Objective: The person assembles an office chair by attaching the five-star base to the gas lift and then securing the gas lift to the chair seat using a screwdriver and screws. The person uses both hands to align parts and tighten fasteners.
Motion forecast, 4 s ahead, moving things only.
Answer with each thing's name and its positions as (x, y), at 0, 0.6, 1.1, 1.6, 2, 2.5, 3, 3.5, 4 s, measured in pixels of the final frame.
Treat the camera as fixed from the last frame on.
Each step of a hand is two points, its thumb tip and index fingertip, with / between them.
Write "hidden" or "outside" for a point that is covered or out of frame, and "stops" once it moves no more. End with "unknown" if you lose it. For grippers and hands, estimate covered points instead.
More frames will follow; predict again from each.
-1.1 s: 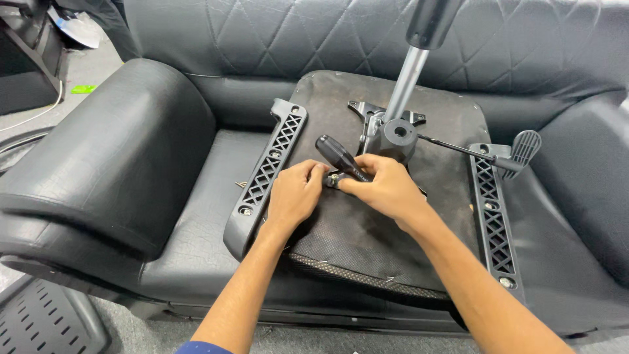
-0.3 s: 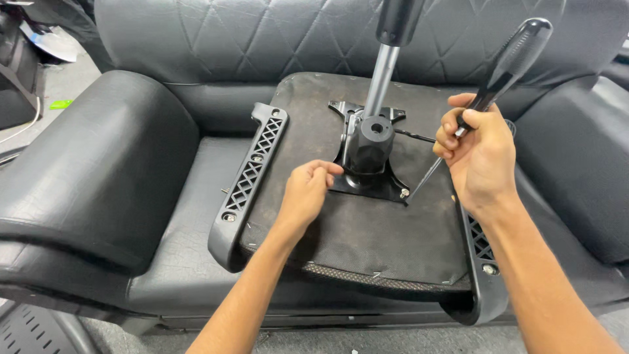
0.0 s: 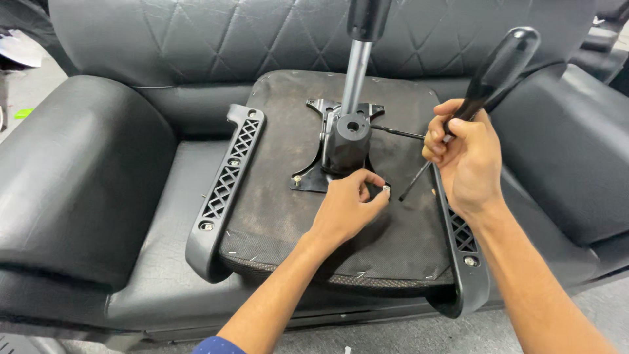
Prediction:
black-handled screwdriver: (459, 118) (427, 166) (461, 157) (487, 154) (483, 121) (418, 87) (407, 84) (408, 89) (405, 90)
small silver screw: hidden hidden (415, 149) (440, 152) (451, 121) (399, 96) (390, 97) (389, 99) hidden
left hand: (383, 193)/(375, 186) (368, 177)/(385, 168) (415, 150)/(417, 140) (438, 144)/(437, 141) (320, 105)/(326, 118) (379, 104)/(374, 97) stops
right hand: (457, 122)/(442, 110) (401, 165)/(398, 164) (434, 161)/(431, 158) (456, 152)/(446, 152) (458, 121)/(454, 122) (403, 95)/(407, 91) (395, 97)/(395, 92) stops

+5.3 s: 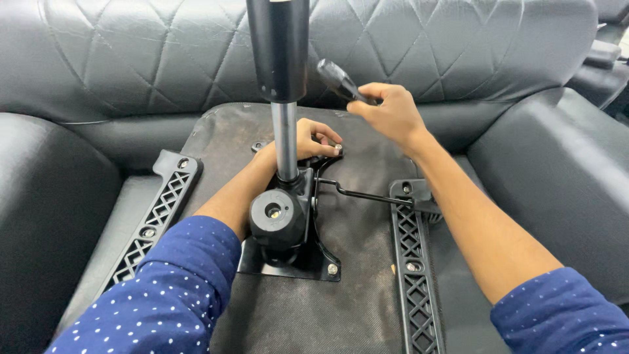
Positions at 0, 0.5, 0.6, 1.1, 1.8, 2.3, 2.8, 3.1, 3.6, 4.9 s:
black-handled screwdriver: (366, 99) (382, 53) (382, 54) (367, 54) (366, 54) (353, 56) (352, 64) (354, 59) (362, 59) (267, 112)
left hand: (335, 154)/(336, 143) (338, 153)/(338, 148) (338, 153)/(337, 147) (339, 153)/(337, 148) (339, 153)/(336, 147) (338, 153)/(334, 148) (339, 154)/(336, 146) (338, 154)/(336, 147) (338, 154)/(337, 148) (253, 120)/(268, 116)
right hand: (353, 108)/(353, 101) (376, 55)/(371, 33) (374, 57)/(374, 31) (359, 58)/(359, 31) (358, 55)/(359, 28) (353, 63)/(342, 46) (335, 74)/(344, 61) (352, 61)/(343, 58) (351, 66)/(353, 51) (249, 121)/(250, 122)

